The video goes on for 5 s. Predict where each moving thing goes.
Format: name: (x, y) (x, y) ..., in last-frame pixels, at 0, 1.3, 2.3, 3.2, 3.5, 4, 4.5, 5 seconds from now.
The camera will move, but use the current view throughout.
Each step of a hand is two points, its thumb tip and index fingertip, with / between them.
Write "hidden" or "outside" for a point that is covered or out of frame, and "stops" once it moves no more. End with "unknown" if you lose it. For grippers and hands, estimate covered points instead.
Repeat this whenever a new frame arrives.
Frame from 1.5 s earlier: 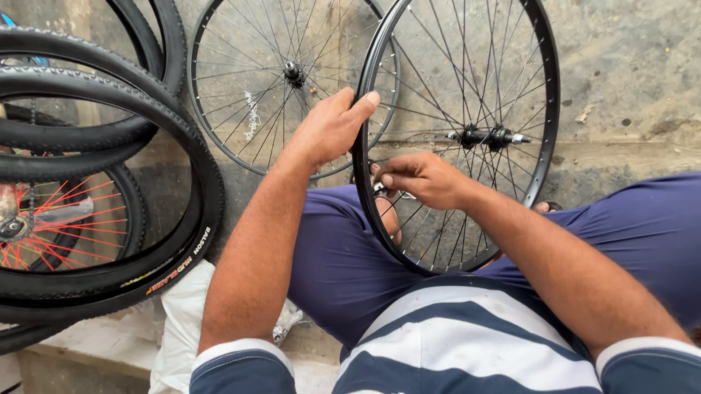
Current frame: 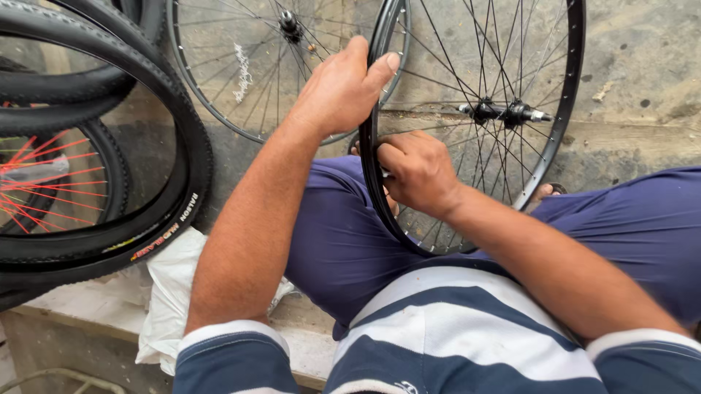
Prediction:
small metal spoke wrench: (386, 175) (385, 160) (389, 158) (385, 172) (400, 192) (381, 167) (392, 170) (390, 168)
left hand: (392, 57)/(361, 69) (393, 51)/(362, 59) (401, 46)/(368, 53) (383, 30)/(362, 28) (380, 66)/(363, 41) (381, 72)/(363, 48) (386, 72)/(366, 58) (386, 72)/(365, 56)
right hand: (382, 173)/(384, 158) (384, 167)/(375, 147) (388, 185)/(366, 157) (392, 178)/(385, 165) (408, 205)/(404, 192) (388, 175)/(383, 165) (393, 180)/(393, 156) (393, 187)/(386, 157)

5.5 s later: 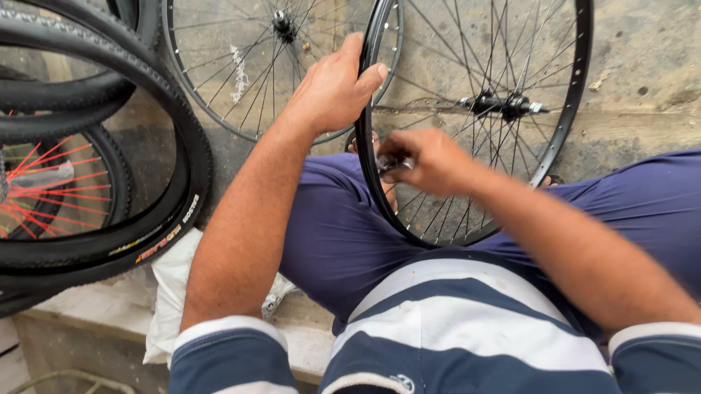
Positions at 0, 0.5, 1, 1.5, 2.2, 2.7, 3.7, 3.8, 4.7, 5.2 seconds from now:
small metal spoke wrench: (392, 163) (387, 171) (386, 171) (387, 169) (388, 166) (385, 170) (382, 170) (392, 171) (385, 176) (382, 178)
left hand: (381, 71)/(361, 55) (386, 63)/(361, 57) (385, 64)/(360, 54) (383, 42)/(361, 30) (378, 54)/(362, 53) (377, 57)/(359, 62) (377, 59)/(359, 53) (383, 54)/(364, 46) (386, 63)/(361, 61) (380, 63)/(355, 57)
right hand: (381, 180)/(376, 160) (385, 173)/(383, 148) (386, 176)/(390, 164) (414, 215)/(409, 201) (380, 178)/(381, 149) (388, 180)/(386, 154) (379, 186)/(367, 163) (386, 175)/(386, 157) (388, 179)/(391, 169) (380, 183)/(378, 164)

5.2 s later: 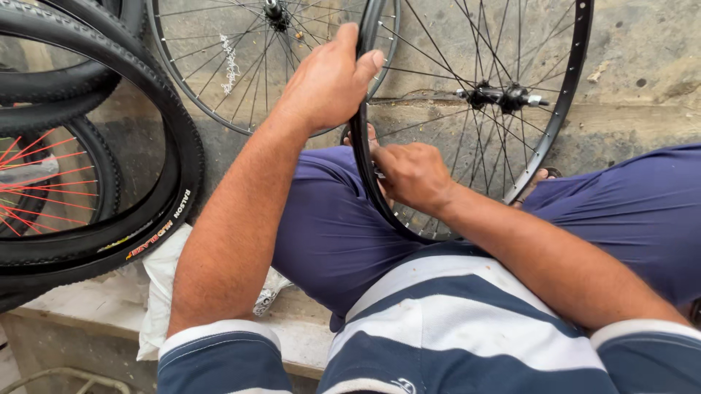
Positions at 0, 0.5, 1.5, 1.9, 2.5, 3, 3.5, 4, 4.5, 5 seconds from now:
small metal spoke wrench: (378, 172) (380, 169) (386, 163) (383, 166) (379, 170) (379, 144) (378, 153) (394, 143) (401, 143) (382, 156)
left hand: (376, 53)/(350, 47) (379, 54)/(355, 50) (375, 52)/(352, 56) (368, 52)/(345, 48) (387, 27)/(362, 34) (380, 41)/(356, 70) (379, 37)/(359, 76) (410, 28)/(378, 37) (414, 31)/(381, 32) (385, 36)/(359, 53)
right hand: (376, 177)/(375, 157) (376, 176)/(382, 160) (385, 176)/(372, 153) (379, 188)/(380, 171) (383, 187)/(374, 160) (387, 155)/(383, 142) (379, 155)/(372, 131) (401, 163)/(395, 144) (396, 157)/(392, 135) (373, 160)/(376, 133)

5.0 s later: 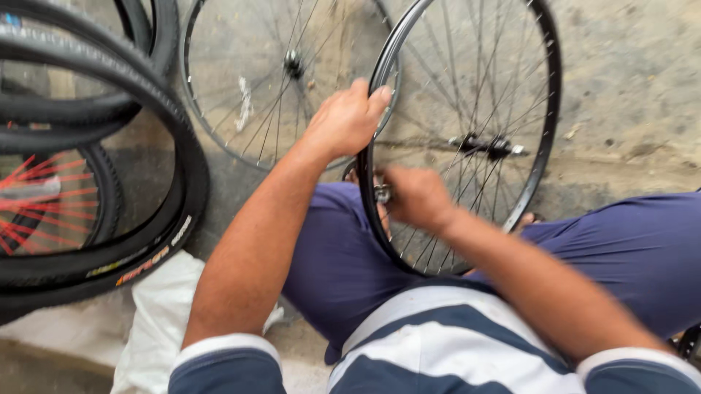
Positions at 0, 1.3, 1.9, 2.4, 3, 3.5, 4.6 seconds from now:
small metal spoke wrench: (381, 194) (380, 198) (380, 196) (380, 194) (403, 184) (376, 197) (387, 197)
left hand: (389, 90)/(364, 102) (390, 94)/(363, 103) (385, 93)/(356, 108) (387, 94)/(359, 109) (377, 96)/(350, 117) (378, 95)/(351, 112) (396, 92)/(369, 109)
right hand: (372, 197)/(377, 172) (385, 197)/(376, 176) (372, 203)/(378, 192) (383, 218)/(368, 193) (404, 198)/(406, 181) (373, 192)/(363, 181) (386, 220)/(379, 197)

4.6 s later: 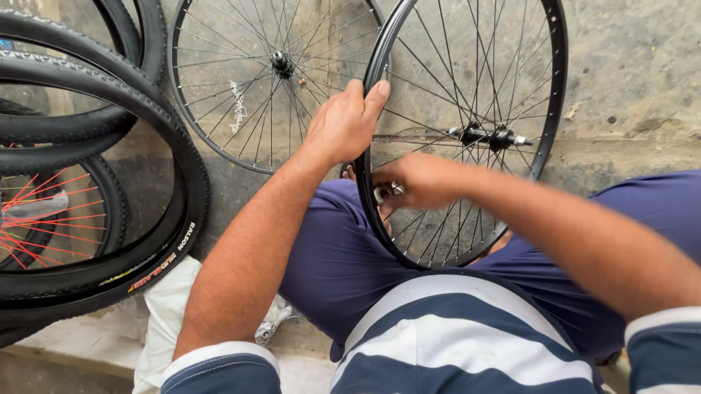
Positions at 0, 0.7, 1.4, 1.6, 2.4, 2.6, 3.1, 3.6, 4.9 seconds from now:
small metal spoke wrench: (386, 192) (382, 196) (377, 191) (390, 171) (368, 166) (369, 165) (380, 171) hidden hidden
left hand: (386, 85)/(361, 103) (384, 87)/(362, 106) (374, 77)/(350, 95) (369, 78)/(347, 90) (370, 116)/(355, 128) (367, 74)/(360, 94) (382, 76)/(359, 88) (383, 78)/(356, 91) (380, 83)/(351, 92)
right hand: (386, 214)/(377, 192) (383, 204)/(371, 180) (383, 202)/(377, 189) (393, 182)/(387, 170) (375, 168)/(368, 157) (370, 169)/(363, 155) (371, 184)/(381, 162) (365, 175)/(375, 167) (369, 181)/(380, 172)

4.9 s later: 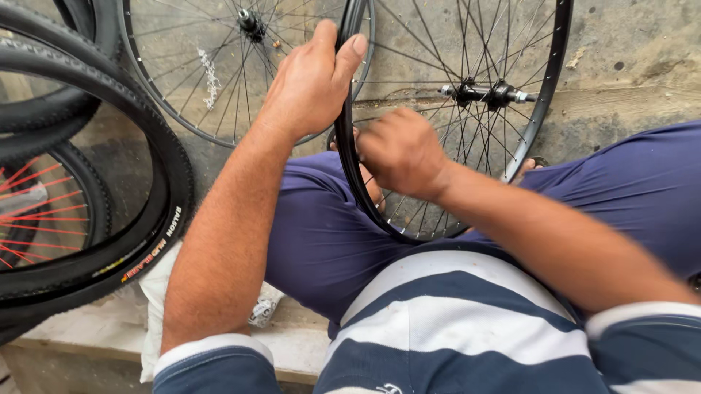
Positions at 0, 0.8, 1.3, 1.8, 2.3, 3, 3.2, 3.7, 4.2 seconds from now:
small metal spoke wrench: hidden (381, 153) (376, 153) (367, 153) (380, 123) (365, 135) (364, 132) (364, 139) (368, 124)
left hand: (361, 39)/(330, 53) (375, 39)/(347, 45) (372, 40)/(344, 50) (371, 20)/(346, 11) (364, 54)/(340, 67) (358, 35)/(331, 59) (361, 35)/(334, 58) (359, 39)/(334, 53) (365, 32)/(342, 43)
right hand: (357, 152)/(368, 142) (384, 162)/(378, 137) (377, 175)/(359, 159) (368, 164)/(367, 147) (381, 144)/(387, 127) (364, 157)/(355, 117) (373, 142)/(364, 125) (349, 137)/(360, 123) (357, 148)/(359, 128)

